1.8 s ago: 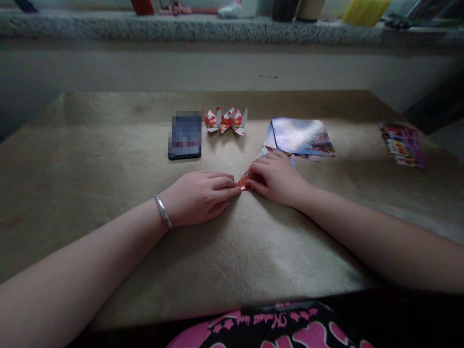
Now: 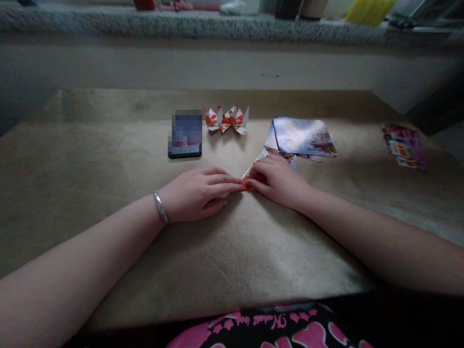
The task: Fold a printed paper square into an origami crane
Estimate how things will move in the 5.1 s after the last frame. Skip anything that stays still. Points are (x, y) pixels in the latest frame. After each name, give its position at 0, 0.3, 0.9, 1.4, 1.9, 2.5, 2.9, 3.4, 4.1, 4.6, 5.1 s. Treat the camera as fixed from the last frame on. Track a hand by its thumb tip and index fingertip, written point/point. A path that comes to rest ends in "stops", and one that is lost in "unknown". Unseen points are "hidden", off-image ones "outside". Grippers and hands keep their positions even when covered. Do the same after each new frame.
left hand: (225, 199)/(244, 188) (228, 201)/(245, 191) (226, 200)/(241, 190) (225, 197)/(241, 191) (227, 198)/(240, 192) (228, 199)/(240, 194) (227, 198)/(241, 195) (227, 197)/(240, 196) (226, 197)/(240, 196) (226, 197)/(238, 196) (227, 195)/(237, 193)
right hand: (246, 182)/(251, 182) (254, 190)/(251, 188) (254, 189)/(244, 188) (257, 190)/(246, 189) (255, 189)/(243, 188) (252, 192)/(242, 190) (265, 183)/(251, 186) (277, 175)/(267, 180) (288, 171)/(275, 178) (291, 168)/(280, 177) (281, 172)/(266, 172)

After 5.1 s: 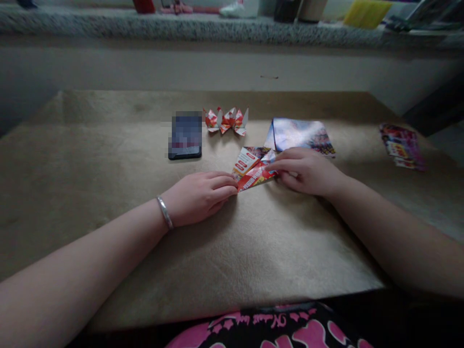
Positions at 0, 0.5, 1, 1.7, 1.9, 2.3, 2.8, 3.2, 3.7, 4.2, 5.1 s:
folded printed paper square: (251, 169) (251, 168) (251, 168) (253, 170) (253, 170) (253, 170) (252, 169) (253, 169) (255, 170) (257, 170) (244, 178)
left hand: (228, 196)/(238, 194) (228, 193)/(243, 189) (222, 198)/(237, 194) (213, 195)/(226, 200) (211, 195)/(225, 201) (207, 196)/(222, 203) (220, 193)/(233, 192) (223, 192)/(233, 194) (223, 191)/(228, 196) (225, 191)/(230, 196) (231, 201)/(242, 180)
right hand: (281, 173)/(267, 173) (263, 189)/(248, 189) (265, 189)/(249, 188) (267, 189)/(250, 188) (266, 190)/(250, 189) (267, 189)/(251, 189) (263, 192)/(244, 190) (270, 187)/(253, 189) (291, 178)/(279, 186) (293, 175)/(289, 181) (269, 174)/(257, 167)

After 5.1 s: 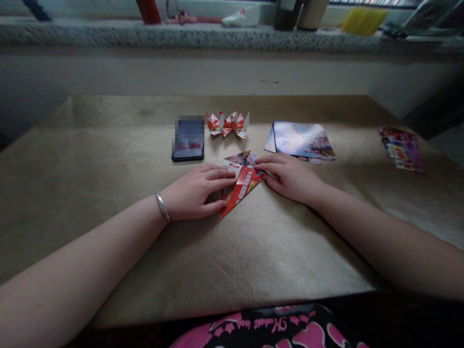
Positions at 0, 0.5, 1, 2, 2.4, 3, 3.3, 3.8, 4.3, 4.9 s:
folded printed paper square: (241, 180) (238, 181) (242, 186) (245, 190) (242, 188) (244, 170) (241, 172) (242, 169) (240, 179) (240, 176)
left hand: (227, 201)/(239, 182) (229, 206)/(238, 181) (231, 212)/(240, 187) (226, 194)/(233, 164) (220, 194)/(224, 192) (219, 179)/(214, 175) (217, 179)/(213, 173) (215, 176)/(214, 167) (225, 192)/(235, 191) (224, 195)/(235, 191)
right hand: (264, 176)/(253, 169) (263, 176)/(249, 169) (267, 173)/(268, 183) (269, 204)/(256, 185) (272, 193)/(258, 191) (266, 182)/(276, 184) (264, 181)/(276, 183) (276, 178)/(278, 179) (269, 190)/(264, 191) (262, 201)/(259, 194)

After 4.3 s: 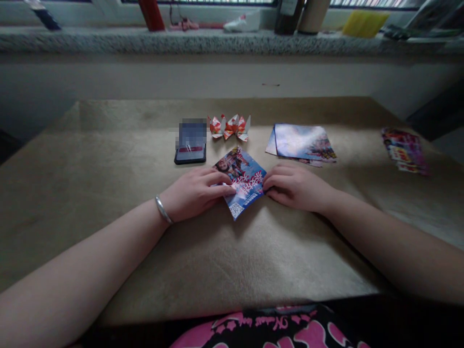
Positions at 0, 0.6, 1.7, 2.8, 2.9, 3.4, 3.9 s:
folded printed paper square: (241, 182) (241, 179) (239, 176) (239, 175) (239, 174) stops
left hand: (226, 195)/(236, 193) (226, 197)/(236, 194) (232, 192)/(227, 200) (229, 188)/(228, 187) (231, 194)/(230, 189) (229, 193)/(233, 184) (230, 191)/(229, 184)
right hand: (269, 193)/(264, 194) (262, 203)/(259, 197) (264, 199)/(260, 202) (260, 191)/(248, 187) (260, 188)/(250, 184) stops

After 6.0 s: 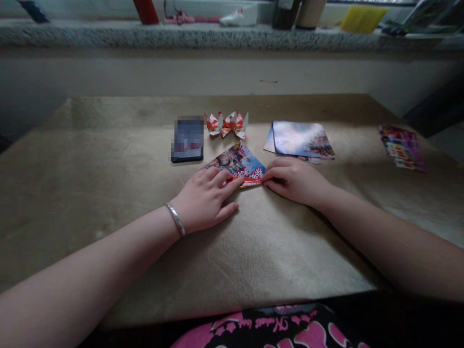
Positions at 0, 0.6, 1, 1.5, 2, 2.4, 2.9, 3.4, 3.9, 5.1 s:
right hand: (266, 182)/(262, 184) (262, 188)/(250, 188) (264, 188)/(251, 188) (265, 187)/(256, 189) (274, 183)/(265, 187) (283, 181)/(275, 186) (288, 180)/(281, 185) (291, 180)/(284, 186) (273, 187)/(260, 188) (266, 192)/(247, 190)

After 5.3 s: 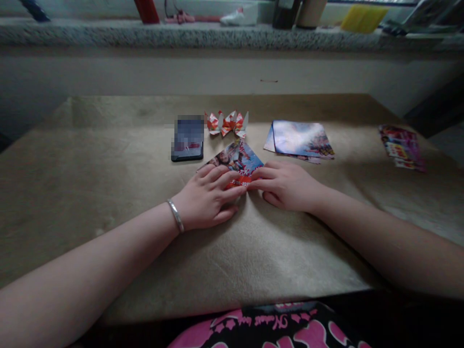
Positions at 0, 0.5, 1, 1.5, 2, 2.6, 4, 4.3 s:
left hand: (238, 207)/(248, 188) (235, 205)/(246, 187) (227, 197)/(234, 195) (219, 196)/(227, 201) (216, 196)/(220, 206) (226, 198)/(240, 194) (214, 193)/(216, 203) (225, 196)/(235, 188)
right hand: (263, 191)/(247, 190) (263, 192)/(246, 190) (266, 193)/(250, 191) (267, 194)/(251, 192) (266, 195)/(252, 192) (261, 197)/(241, 193) (288, 176)/(282, 184) (280, 178)/(265, 178)

